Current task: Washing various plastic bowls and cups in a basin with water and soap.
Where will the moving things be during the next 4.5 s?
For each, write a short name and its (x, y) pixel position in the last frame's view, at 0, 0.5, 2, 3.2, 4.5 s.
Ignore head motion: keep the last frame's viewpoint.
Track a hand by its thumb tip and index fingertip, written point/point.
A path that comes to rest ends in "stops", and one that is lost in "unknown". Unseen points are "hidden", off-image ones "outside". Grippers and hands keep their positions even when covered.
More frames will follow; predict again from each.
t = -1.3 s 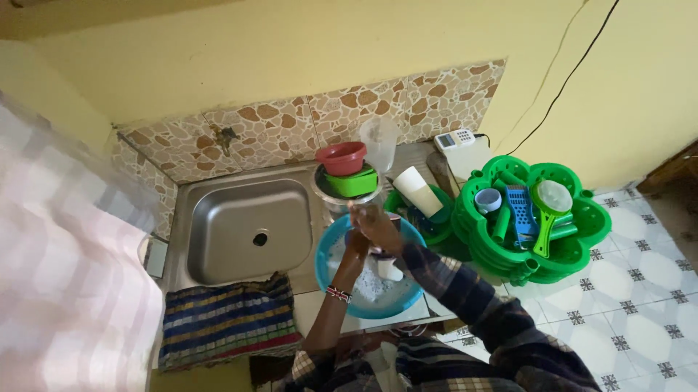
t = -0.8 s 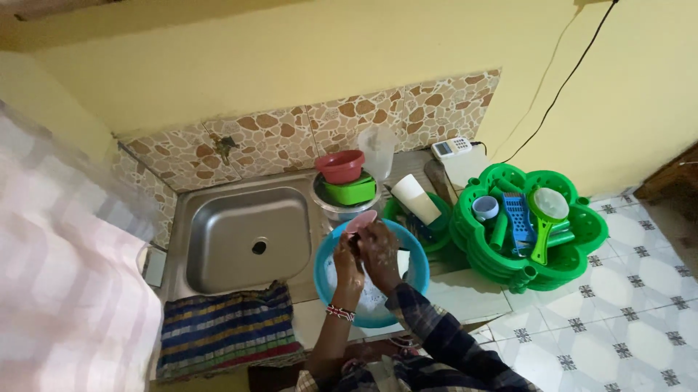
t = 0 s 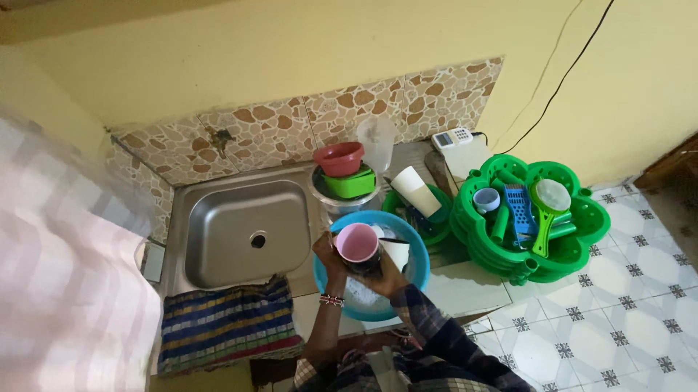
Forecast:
black mug with pink interior and handle: (359, 248) (368, 262) (339, 257) (398, 279) (356, 244)
left hand: (338, 229)/(339, 243) (346, 242)/(338, 252) (333, 243)/(321, 251) (387, 263)/(389, 256) (340, 238)/(356, 230)
right hand: (370, 250)/(360, 241) (373, 260)/(374, 258) (376, 273)/(376, 260) (397, 268)/(395, 261) (342, 251)/(343, 240)

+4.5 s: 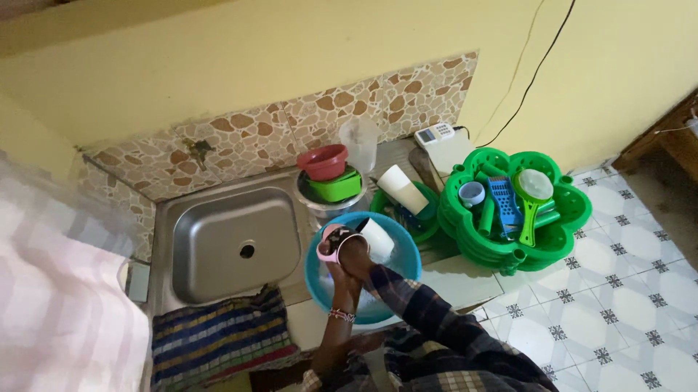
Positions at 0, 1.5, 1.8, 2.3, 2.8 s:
black mug with pink interior and handle: (341, 246) (360, 252) (359, 240) (341, 241) (361, 249)
purple scrubbing sponge: hidden hidden (392, 228) (382, 241) hidden
left hand: (324, 241)/(339, 232) (363, 254)/(357, 232) (344, 234)/(355, 228) (349, 247)/(328, 227) (380, 264)/(352, 232)
right hand: (328, 253)/(328, 242) (353, 209)/(350, 228) (404, 212)/(392, 218) (388, 225)/(379, 229) (359, 210)/(360, 224)

